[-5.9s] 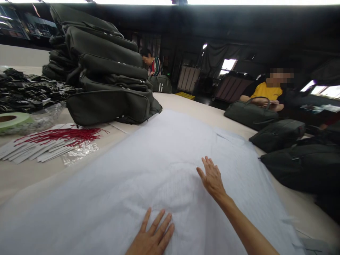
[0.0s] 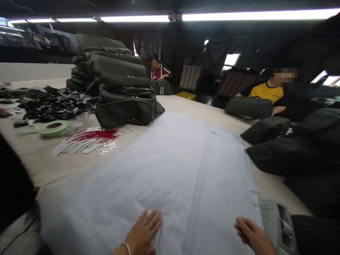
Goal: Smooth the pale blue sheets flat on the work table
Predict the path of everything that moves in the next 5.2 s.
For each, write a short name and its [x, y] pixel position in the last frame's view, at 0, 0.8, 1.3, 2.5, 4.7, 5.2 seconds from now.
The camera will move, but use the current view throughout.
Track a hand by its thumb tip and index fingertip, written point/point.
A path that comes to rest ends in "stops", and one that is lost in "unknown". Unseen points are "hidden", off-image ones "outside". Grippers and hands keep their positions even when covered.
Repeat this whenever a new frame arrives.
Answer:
pale blue sheet: [173, 174] [172, 169] [171, 170] [180, 185] [172, 171] [172, 171]
left hand: [151, 252]/[164, 221] [155, 234]/[164, 222] [150, 254]/[164, 221] outside unknown
right hand: [226, 208]/[226, 212] [189, 169]/[195, 169] [178, 191]/[182, 177] outside outside outside

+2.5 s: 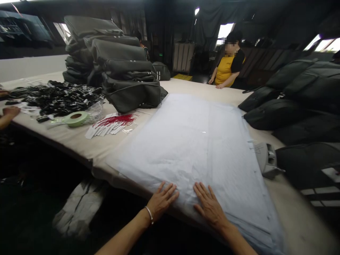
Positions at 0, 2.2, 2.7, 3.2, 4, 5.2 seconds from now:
pale blue sheet: [194, 145] [186, 138] [186, 138] [191, 143] [192, 141] [186, 140]
right hand: [195, 203]/[193, 187] [280, 164]/[278, 167] [278, 165]/[279, 167] [274, 184]/[277, 186] [189, 160]/[194, 160] [278, 162]/[276, 165]

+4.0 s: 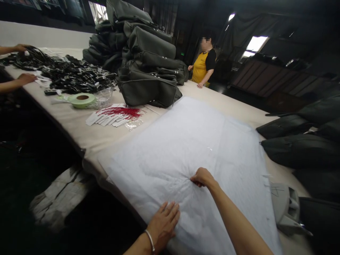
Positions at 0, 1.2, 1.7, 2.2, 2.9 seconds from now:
pale blue sheet: [197, 156] [190, 153] [190, 153] [201, 159] [200, 160]
right hand: [191, 180]/[197, 182] [302, 217]/[298, 220] [302, 232]/[297, 233] unknown

